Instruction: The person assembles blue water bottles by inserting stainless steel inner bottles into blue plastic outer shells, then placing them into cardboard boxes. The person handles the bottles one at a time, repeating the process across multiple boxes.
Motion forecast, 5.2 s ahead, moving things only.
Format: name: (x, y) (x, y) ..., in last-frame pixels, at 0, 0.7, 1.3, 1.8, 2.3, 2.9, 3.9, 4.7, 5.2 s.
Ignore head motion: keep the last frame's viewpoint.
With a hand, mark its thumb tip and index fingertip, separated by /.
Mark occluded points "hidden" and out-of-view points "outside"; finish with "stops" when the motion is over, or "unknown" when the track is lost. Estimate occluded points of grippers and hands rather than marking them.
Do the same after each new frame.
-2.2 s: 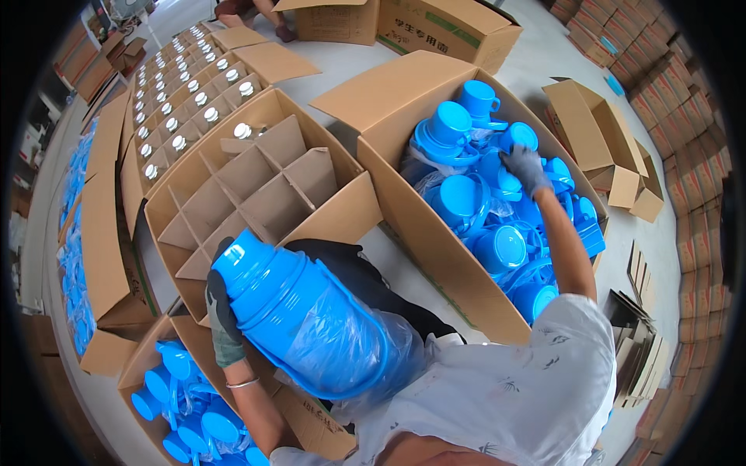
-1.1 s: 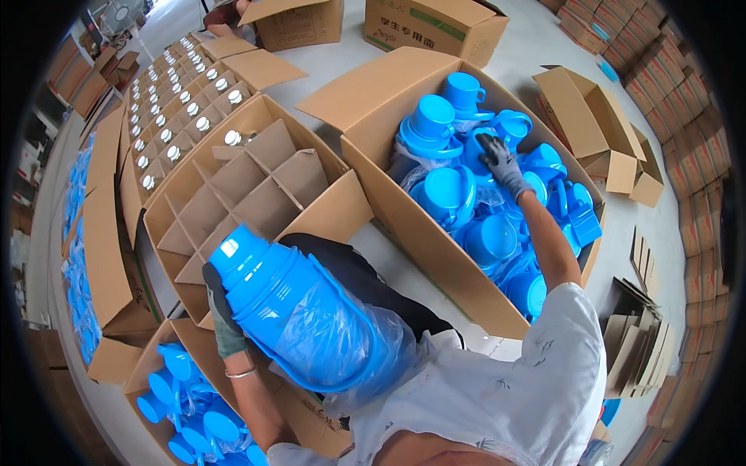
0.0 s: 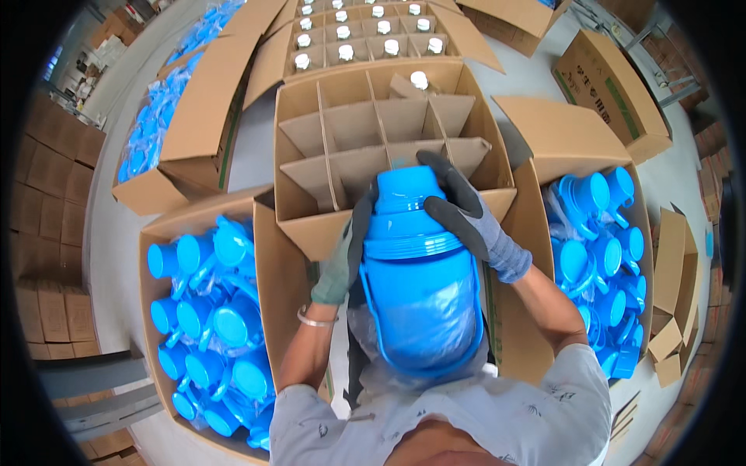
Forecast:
blue thermos shell body in plastic bag: (422, 305) (416, 297) (416, 297) (416, 297) (416, 297) (415, 305) (428, 307) (432, 305) (439, 297)
blue thermos shoulder piece: (409, 212) (341, 182) (313, 189) (284, 208) (354, 169) (409, 219) (422, 221) (471, 248) (458, 231)
silver inner bottle with white stopper: (418, 84) (424, 85) (451, 18) (423, 143) (407, 229) hidden (413, 181) (483, 181) (464, 174)
left hand: (369, 227)/(365, 195) (326, 201)/(325, 193) (317, 206)/(326, 190) (285, 231)/(292, 212) (327, 191)/(331, 181) (377, 235)/(375, 197) (411, 243)/(390, 203) (366, 288)/(385, 270) (481, 367)/(475, 314)
right hand: (434, 204)/(424, 171) (424, 93)/(418, 78) outside outside (414, 149)/(409, 130) (420, 185)/(400, 174) (435, 186)/(402, 178) (458, 221)/(446, 186) (443, 197)/(440, 169)

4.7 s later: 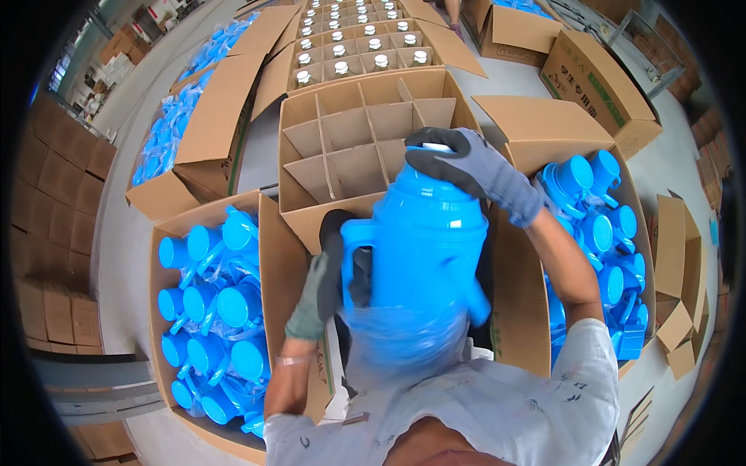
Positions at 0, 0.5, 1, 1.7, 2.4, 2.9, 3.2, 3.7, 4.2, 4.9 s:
blue thermos shell body in plastic bag: (420, 285) (425, 278) (433, 275) (437, 268) (440, 280) (429, 272) (426, 288) (420, 301) (400, 299) (378, 240)
blue thermos shoulder piece: (431, 200) (432, 200) (444, 198) (442, 202) (446, 202) (435, 204) (426, 208) (414, 211) (273, 223) hidden
silver inner bottle with white stopper: (437, 148) (431, 153) (442, 151) (443, 152) (445, 152) (431, 157) (422, 159) (403, 162) (252, 205) hidden
left hand: (349, 253)/(368, 244) (457, 316)/(446, 266) (443, 305)/(432, 262) (473, 300)/(450, 253) (425, 289)/(422, 258) (468, 311)/(448, 273) (390, 293)/(389, 267) (395, 306)/(425, 266) (379, 260)/(394, 225) (318, 237)/(308, 218)
right hand: (413, 175)/(406, 154) (410, 169)/(409, 151) (436, 181)/(414, 158) (413, 171)/(418, 160) (431, 174)/(412, 158) (404, 170)/(404, 167) (415, 182)/(394, 172) (399, 181)/(374, 167) (479, 260)/(477, 226) (457, 196)/(435, 160)

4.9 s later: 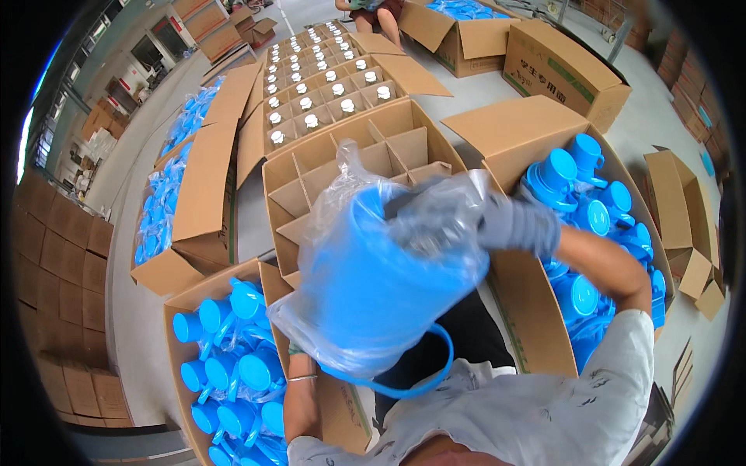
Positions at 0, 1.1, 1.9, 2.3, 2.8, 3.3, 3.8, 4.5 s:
blue thermos shell body in plastic bag: (379, 285) (432, 162) (570, 171) (519, 190) (516, 202) stops
blue thermos shoulder piece: hidden (448, 306) (610, 155) (508, 176) (509, 191) (509, 191) (509, 191) hidden
silver inner bottle with white stopper: hidden hidden hidden (511, 159) (510, 185) (510, 185) (510, 185) hidden
blue cup cap: (657, 310) (657, 310) (657, 310) (657, 310) (657, 310) (657, 278) (555, 156) (513, 180)
cardboard divider grid: (350, 169) (350, 169) (350, 169) (350, 169) (350, 169) (350, 169) (350, 169) (348, 193)
left hand: (322, 294)/(308, 277) (378, 269)/(396, 261) (571, 230)/(585, 225) (545, 198)/(562, 202) (547, 216)/(555, 216) (455, 245)/(457, 231) (437, 254)/(442, 240) (350, 245)/(328, 231)
right hand: (437, 237)/(409, 208) (556, 213)/(562, 165) (627, 155)/(624, 122) (546, 179)/(510, 141) (604, 227)/(618, 210) (645, 276)/(655, 280) (547, 187)/(563, 149) (385, 226)/(384, 202)

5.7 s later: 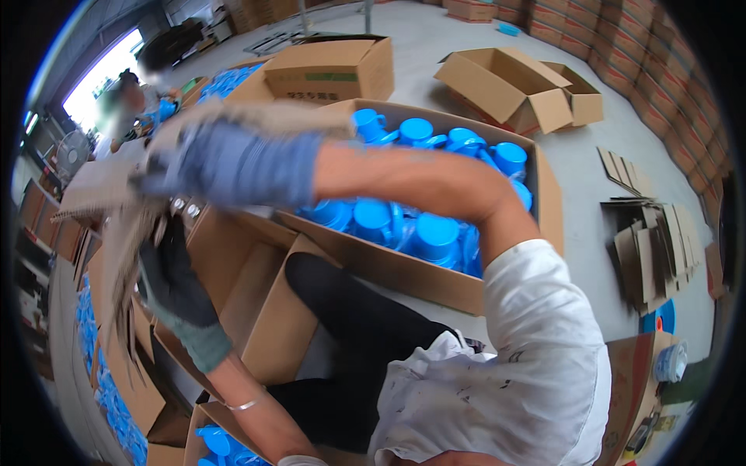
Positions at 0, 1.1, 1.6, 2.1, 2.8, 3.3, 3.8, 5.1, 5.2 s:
open cardboard carton with red print: (245, 297) (203, 301) outside (493, 55) hidden hidden hidden hidden hidden
cardboard carton of assembled blue thermoses: (221, 443) (221, 443) (221, 443) (221, 443) (221, 443) (179, 464) outside outside outside
left hand: (142, 262)/(146, 233) (207, 361)/(184, 366) (151, 79)/(107, 54) (201, 414)/(178, 415) (223, 393)/(209, 389) (196, 388)/(191, 396) (204, 386)/(196, 385) (231, 423)/(208, 427) (230, 423)/(207, 427)
right hand: (161, 198)/(149, 178) (224, 283)/(194, 264) unknown

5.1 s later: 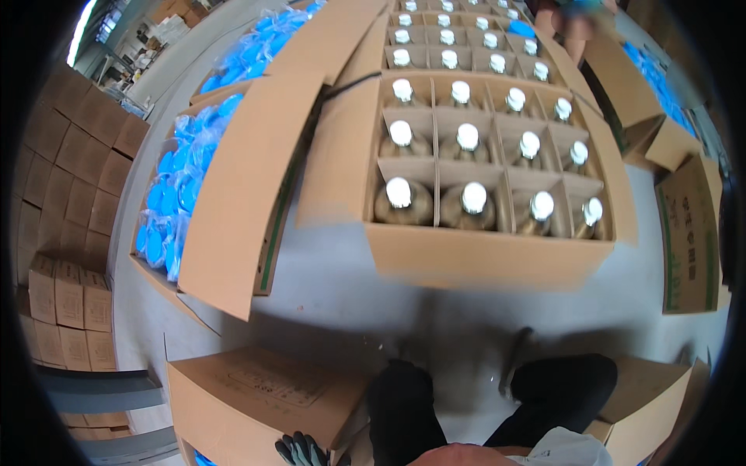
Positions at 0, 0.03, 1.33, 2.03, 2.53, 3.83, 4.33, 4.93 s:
cardboard carton of assembled blue thermoses: (256, 419) (256, 420) outside stops
cardboard carton of bagged blue shells: (216, 192) (216, 192) (206, 197) (246, 268) (266, 270) (261, 247) stops
blue thermos shell body in plastic bag: hidden hidden (181, 261) (181, 261) (326, 346) (288, 350) (378, 328) (482, 402)
blue cup cap: hidden hidden (173, 265) (173, 265) hidden (270, 362) (242, 3) (551, 292)
left hand: (336, 454)/(306, 437) (337, 454)/(307, 438) (208, 282)/(193, 284) (337, 378)/(317, 387) (292, 356)/(282, 353) (247, 384)/(230, 366) unknown
right hand: (464, 408)/(468, 393) (465, 407)/(469, 392) (357, 241)/(349, 224) (327, 268)/(290, 242) (362, 278)/(345, 254) (463, 330)/(453, 299) outside/(690, 242) (551, 425)/(542, 404)

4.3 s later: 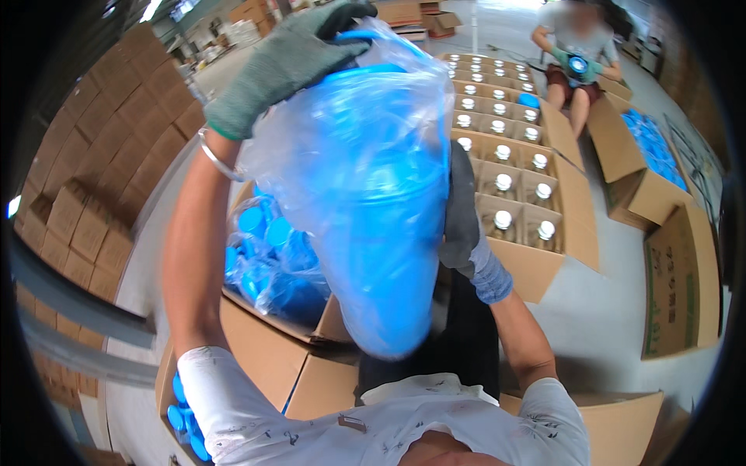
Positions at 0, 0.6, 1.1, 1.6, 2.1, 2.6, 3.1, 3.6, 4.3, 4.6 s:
blue thermos shell body in plastic bag: (379, 245) (437, 328) (436, 323) (421, 324) (415, 332) (420, 326) (443, 329) (457, 319) (453, 317) (458, 309)
blue thermos shoulder piece: (373, 151) (457, 241) (447, 245) (432, 241) (416, 257) (420, 260) (450, 263) (470, 248) (464, 245) (471, 241)
blue cup cap: (367, 99) (458, 211) (443, 205) (454, 179) (477, 149) (532, 149) (523, 145) stops
left hand: (366, 47)/(370, 9) (417, 187)/(437, 184) (431, 200)/(422, 174) (414, 197)/(422, 181) (379, 228)/(392, 219) (393, 236)/(405, 228) (441, 241)/(460, 200) (454, 224)/(461, 219) (406, 206)/(412, 200) (445, 218)/(456, 203)
right hand: (417, 250)/(458, 147) (501, 393)/(495, 375) (462, 204)/(449, 181) (482, 182)/(468, 176) (488, 164)/(490, 154) (530, 152)/(544, 147) (484, 246)/(471, 230) (484, 231)/(488, 198) (526, 214)/(528, 189) (514, 221)/(519, 191)

